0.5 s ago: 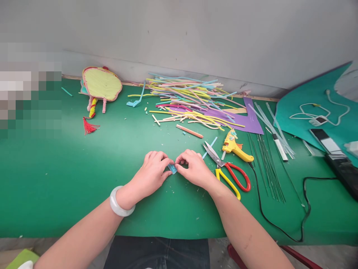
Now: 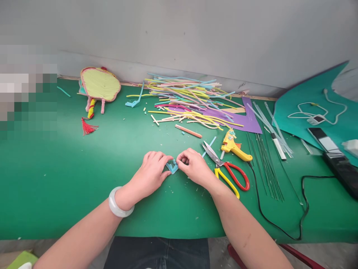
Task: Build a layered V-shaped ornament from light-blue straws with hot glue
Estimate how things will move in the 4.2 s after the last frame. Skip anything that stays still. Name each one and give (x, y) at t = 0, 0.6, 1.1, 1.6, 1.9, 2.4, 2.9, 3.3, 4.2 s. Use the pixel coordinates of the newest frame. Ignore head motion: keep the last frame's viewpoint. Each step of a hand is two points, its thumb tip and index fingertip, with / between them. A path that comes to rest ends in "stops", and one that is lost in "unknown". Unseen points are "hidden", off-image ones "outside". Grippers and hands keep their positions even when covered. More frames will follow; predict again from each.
small bent light-blue straw piece: (175, 161) (182, 155) stops
yellow hot glue gun: (230, 144) (230, 144) (233, 142) (223, 139) (211, 135) (182, 145) (181, 151) stops
left hand: (169, 172)/(173, 161) (167, 162)/(169, 158) (169, 171)/(173, 170) (173, 195)/(177, 175) (173, 198)/(175, 176) stops
right hand: (179, 162)/(178, 164) (219, 142)/(215, 139) (230, 148)/(234, 139) unknown

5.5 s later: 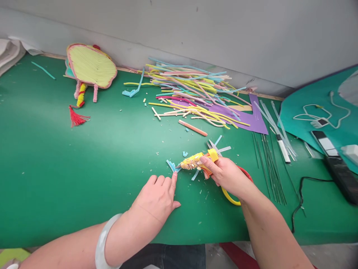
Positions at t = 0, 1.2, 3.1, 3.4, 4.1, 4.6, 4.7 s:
yellow hot glue gun: (202, 161) (205, 159) (261, 149) (260, 147) (242, 142) stops
right hand: (200, 155)/(208, 177) (201, 156)/(210, 177) (263, 147)/(249, 154) (253, 150)/(253, 149) (248, 140)/(246, 149) (213, 150)/(210, 152) (197, 153)/(194, 153)

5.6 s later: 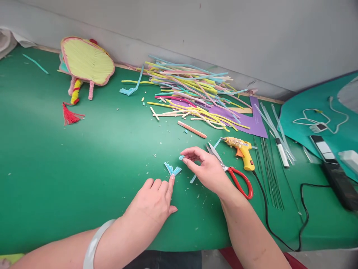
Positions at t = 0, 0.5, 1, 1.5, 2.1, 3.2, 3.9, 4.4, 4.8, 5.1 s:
small bent light-blue straw piece: (182, 158) (181, 162) (180, 161) (180, 162) (178, 161) (174, 166) stops
right hand: (184, 159)/(181, 156) (182, 161)/(181, 163) (181, 161)/(180, 161) (183, 160)/(181, 164) (182, 158)/(180, 162) (178, 162)/(176, 167) (177, 162)/(176, 168) (176, 163)/(175, 168) (180, 161)/(173, 162) (177, 162)/(174, 164)

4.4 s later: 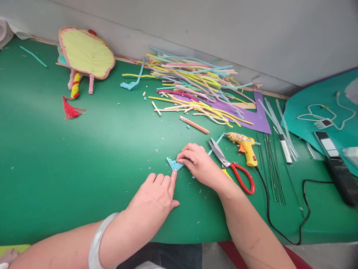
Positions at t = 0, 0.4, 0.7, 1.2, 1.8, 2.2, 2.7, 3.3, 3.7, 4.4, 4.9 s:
right hand: (179, 158)/(178, 163) (182, 156)/(175, 157) (179, 157)/(176, 159) (182, 159)/(173, 158) (189, 164)/(173, 160) (181, 159)/(177, 156) (180, 161)/(179, 164) (181, 160)/(177, 162) (183, 160)/(176, 159) (183, 162)/(174, 162) (182, 163)/(174, 163)

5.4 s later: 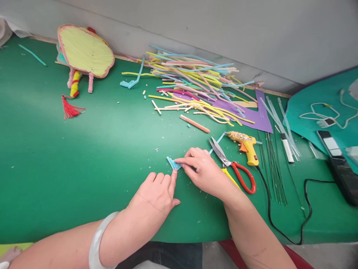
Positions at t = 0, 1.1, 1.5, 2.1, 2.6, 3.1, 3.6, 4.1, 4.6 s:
left hand: (175, 199)/(176, 172) (178, 195)/(176, 172) (178, 194)/(176, 171) (179, 193)/(177, 172) (169, 161)/(173, 160) (171, 160)/(173, 162) (171, 160)/(172, 163) (171, 160)/(173, 160) (170, 161)/(173, 159)

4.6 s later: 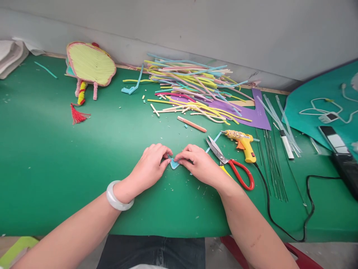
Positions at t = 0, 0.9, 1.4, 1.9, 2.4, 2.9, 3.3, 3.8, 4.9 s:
left hand: (168, 159)/(171, 158) (167, 157)/(170, 156) (169, 158)/(173, 159) (172, 164)/(173, 160) (174, 168)/(173, 160) (174, 168)/(173, 161) (173, 167)/(174, 160) (169, 162)/(171, 159) (168, 159)/(168, 161)
right hand: (179, 160)/(173, 162) (182, 162)/(179, 161) (182, 161)/(176, 161) (183, 161)/(176, 161) (177, 168)/(176, 161) (178, 167)/(177, 161) (178, 166)/(177, 161) (182, 161)/(179, 161) (181, 160)/(176, 162)

